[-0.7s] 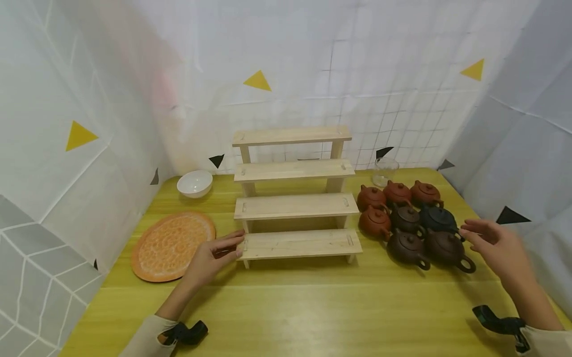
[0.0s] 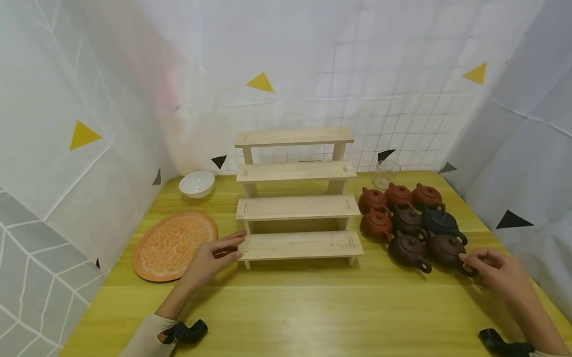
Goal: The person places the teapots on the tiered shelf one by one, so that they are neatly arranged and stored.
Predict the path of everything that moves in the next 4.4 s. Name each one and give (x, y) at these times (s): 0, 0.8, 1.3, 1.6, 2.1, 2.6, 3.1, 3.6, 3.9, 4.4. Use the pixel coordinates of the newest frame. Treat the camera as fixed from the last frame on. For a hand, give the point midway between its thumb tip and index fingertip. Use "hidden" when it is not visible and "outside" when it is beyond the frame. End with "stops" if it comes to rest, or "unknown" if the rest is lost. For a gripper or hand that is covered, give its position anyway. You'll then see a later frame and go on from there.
round dark brown clay teapot: (446, 250) (446, 251) (447, 250) (446, 249) (448, 240) (440, 223) (420, 203) (392, 181) (381, 175) (366, 163)
right hand: (468, 258) (471, 264) (474, 262) (475, 259) (478, 249) (473, 229) (454, 208) (426, 184) (413, 177) (397, 163)

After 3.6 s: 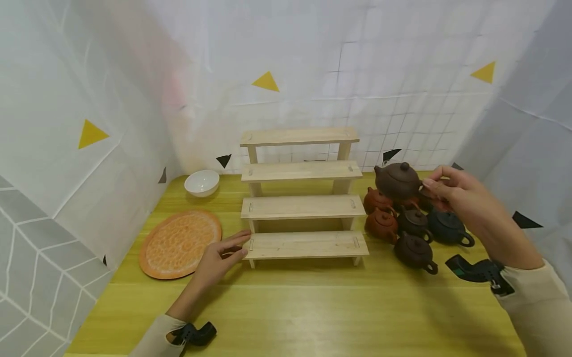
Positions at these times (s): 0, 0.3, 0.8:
round dark brown clay teapot: (398, 181) (387, 175) (372, 163)
right hand: (433, 184) (420, 177) (403, 163)

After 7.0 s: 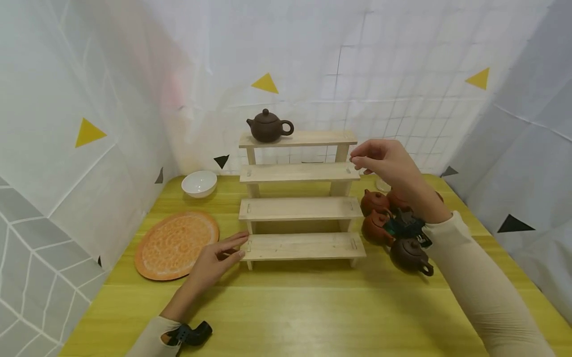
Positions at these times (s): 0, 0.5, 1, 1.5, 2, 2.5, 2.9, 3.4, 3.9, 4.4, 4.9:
right hand: (357, 159) (381, 179) (391, 193) (403, 208) (416, 224) (427, 238) (430, 251) (433, 260) (438, 259) stops

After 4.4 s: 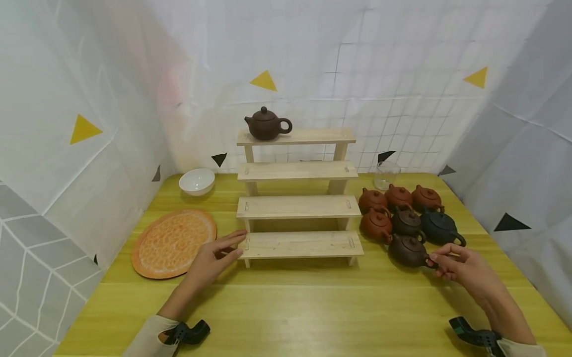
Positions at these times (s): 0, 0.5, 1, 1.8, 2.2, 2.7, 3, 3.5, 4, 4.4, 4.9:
squat dark brown clay teapot: (408, 252) (408, 252) (407, 252) (410, 249) (408, 236) (400, 221) (390, 211) (373, 198) (361, 192) (356, 191) (345, 161)
right hand: (438, 256) (437, 257) (436, 256) (439, 252) (439, 240) (429, 222) (421, 211) (405, 195) (392, 188) (385, 185) (375, 154)

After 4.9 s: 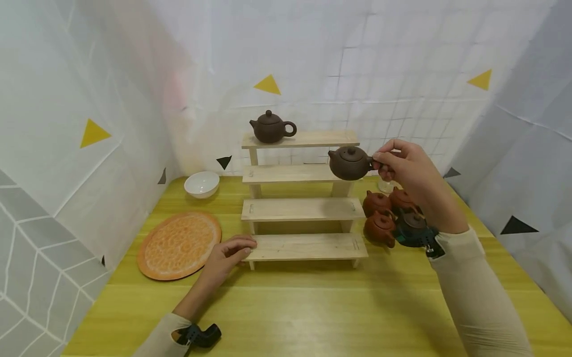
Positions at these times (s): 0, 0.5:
squat dark brown clay teapot: (349, 164) (343, 150)
right hand: (379, 156) (371, 142)

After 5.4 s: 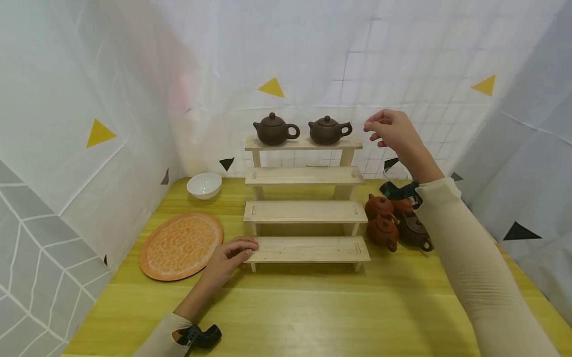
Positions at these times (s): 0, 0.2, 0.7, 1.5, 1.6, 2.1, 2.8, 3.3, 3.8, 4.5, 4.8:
right hand: (371, 123) (380, 133) (392, 159) (414, 189) (418, 190) (436, 201) (457, 219) (468, 228) (478, 238) (471, 242) (473, 242)

